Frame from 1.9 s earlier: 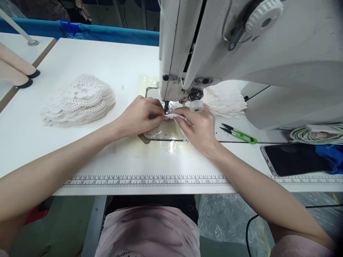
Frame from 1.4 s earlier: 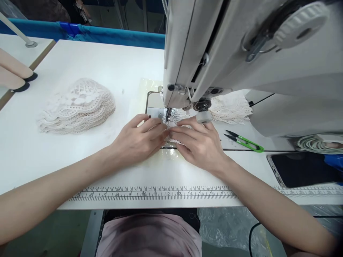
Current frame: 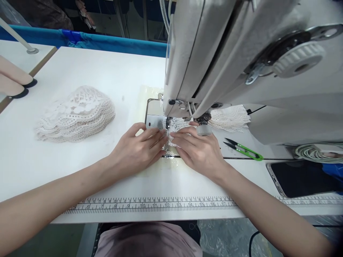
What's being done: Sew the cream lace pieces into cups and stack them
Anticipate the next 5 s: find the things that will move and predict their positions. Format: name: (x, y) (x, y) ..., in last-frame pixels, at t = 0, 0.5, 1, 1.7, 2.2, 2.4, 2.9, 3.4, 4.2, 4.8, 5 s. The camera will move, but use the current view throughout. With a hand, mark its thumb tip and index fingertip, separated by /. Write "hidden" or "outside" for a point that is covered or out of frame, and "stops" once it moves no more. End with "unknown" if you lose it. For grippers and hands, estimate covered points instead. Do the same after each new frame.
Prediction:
cream lace piece: (177, 128) (177, 127) (177, 126) (174, 125) (174, 124) (175, 124) (176, 124) (176, 133) (157, 138) (160, 129) (162, 129)
left hand: (165, 146)/(170, 137) (165, 144)/(168, 135) (165, 143)/(169, 135) (166, 139)/(167, 131) (166, 138)/(167, 129) (166, 139)/(167, 129) (166, 138)/(167, 128) (165, 140)/(168, 132) (145, 128)/(155, 132) (166, 145)/(170, 133) (167, 148)/(171, 132)
right hand: (178, 142)/(172, 142) (176, 142)/(169, 137) (175, 143)/(169, 136) (174, 139)/(171, 130) (174, 139)/(171, 128) (174, 138)/(172, 128) (174, 138)/(173, 131) (174, 137)/(176, 133) (194, 136)/(176, 135) (187, 140)/(171, 140) (188, 140)/(172, 139)

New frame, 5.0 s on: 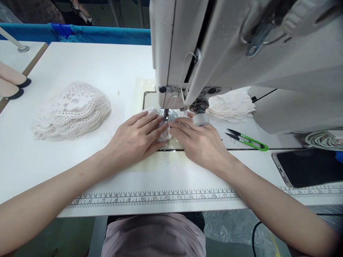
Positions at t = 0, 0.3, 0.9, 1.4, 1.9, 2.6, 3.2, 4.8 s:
cream lace piece: (159, 123) (160, 124) (159, 125) (157, 134) (165, 126) (157, 119) (155, 116) (152, 107)
left hand: (166, 142)/(169, 125) (166, 143)/(170, 126) (159, 143)/(162, 135) (164, 138)/(163, 125) (167, 125)/(166, 126) (160, 141)/(169, 132) (160, 134)/(168, 127) (162, 134)/(167, 124)
right hand: (187, 133)/(171, 133) (188, 133)/(171, 134) (182, 133)/(170, 130) (172, 126)/(168, 128) (173, 122)/(169, 123) (173, 140)/(168, 138) (172, 136)/(167, 130) (171, 132)/(169, 124)

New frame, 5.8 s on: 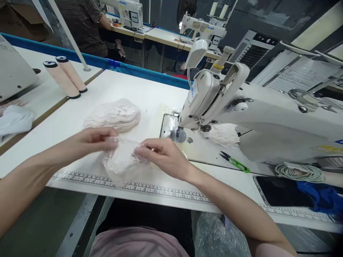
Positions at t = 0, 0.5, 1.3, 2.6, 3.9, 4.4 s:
cream lace piece: (124, 161) (116, 111) (124, 112) stops
cream lace piece: (221, 132) (221, 132) (228, 132) (176, 160) (176, 157) (177, 157)
left hand: (131, 124)/(129, 130) (121, 96)/(117, 100) unknown
right hand: (135, 150)/(140, 161) (134, 100)/(133, 102) (212, 141)/(206, 138) (181, 154)/(180, 148) (186, 150)/(185, 148) (187, 151)/(184, 151)

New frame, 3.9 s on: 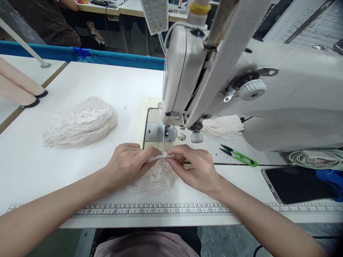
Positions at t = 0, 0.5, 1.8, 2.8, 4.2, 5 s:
cream lace piece: (154, 173) (154, 174) (166, 166) (167, 156) (172, 154) (170, 152)
left hand: (159, 156)/(156, 155) (161, 161)/(158, 157) (163, 159)/(169, 152) (164, 152)/(170, 144) (158, 155)/(155, 151) (163, 159)/(162, 161)
right hand: (171, 158)/(167, 156) (172, 159)/(167, 159) (177, 138)/(176, 138) (173, 143)/(172, 139) (178, 156)/(177, 157) (177, 155)/(173, 159)

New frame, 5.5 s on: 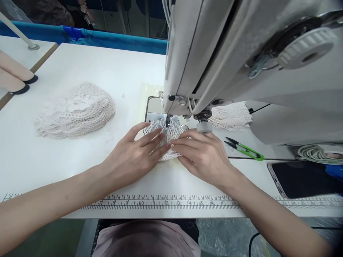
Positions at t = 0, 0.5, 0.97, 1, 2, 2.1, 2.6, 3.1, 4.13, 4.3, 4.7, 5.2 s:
cream lace piece: (167, 137) (166, 130) (169, 124) (169, 124) (166, 126) (165, 123) (164, 117) (163, 114) (162, 113) (161, 135) (159, 134) (160, 138)
left hand: (158, 151)/(172, 145) (161, 141)/(171, 133) (166, 134)/(167, 135) (167, 132)/(167, 136) (162, 144)/(170, 137) (162, 141)/(170, 134) (163, 146)/(167, 136) (164, 142)/(168, 133) (160, 137)/(161, 125) (156, 134)/(161, 130) (156, 133)/(167, 118) (157, 131)/(162, 126)
right hand: (179, 147)/(173, 151) (180, 138)/(172, 139) (175, 131)/(170, 132) (174, 131)/(170, 132) (175, 138)/(171, 140) (175, 135)/(171, 136) (172, 140)/(171, 133) (174, 137)/(172, 130) (183, 134)/(171, 131) (183, 137)/(168, 135) (171, 145)/(164, 141) (171, 145)/(166, 142)

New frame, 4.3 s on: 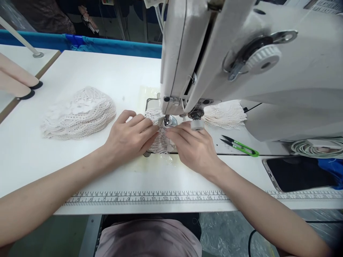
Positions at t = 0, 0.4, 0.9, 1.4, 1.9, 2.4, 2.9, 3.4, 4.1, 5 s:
cream lace piece: (160, 134) (158, 134) (159, 137) (156, 136) (163, 137) (161, 135) (166, 138) (166, 141) (171, 143) (168, 140)
left hand: (155, 134)/(160, 130) (155, 132)/(165, 118) (156, 130)/(161, 126) (159, 125)/(163, 120) (156, 131)/(160, 128) (158, 132)/(161, 121) (157, 129)/(165, 117) (156, 130)/(160, 125) (163, 147)/(170, 134) (163, 148)/(168, 134)
right hand: (180, 136)/(166, 135) (169, 143)/(163, 140) (169, 143)/(165, 141) (160, 152)/(157, 141) (175, 144)/(169, 144) (166, 147)/(166, 139) (178, 132)/(173, 127) (182, 135)/(174, 134) (179, 135)/(172, 126) (175, 134)/(173, 125)

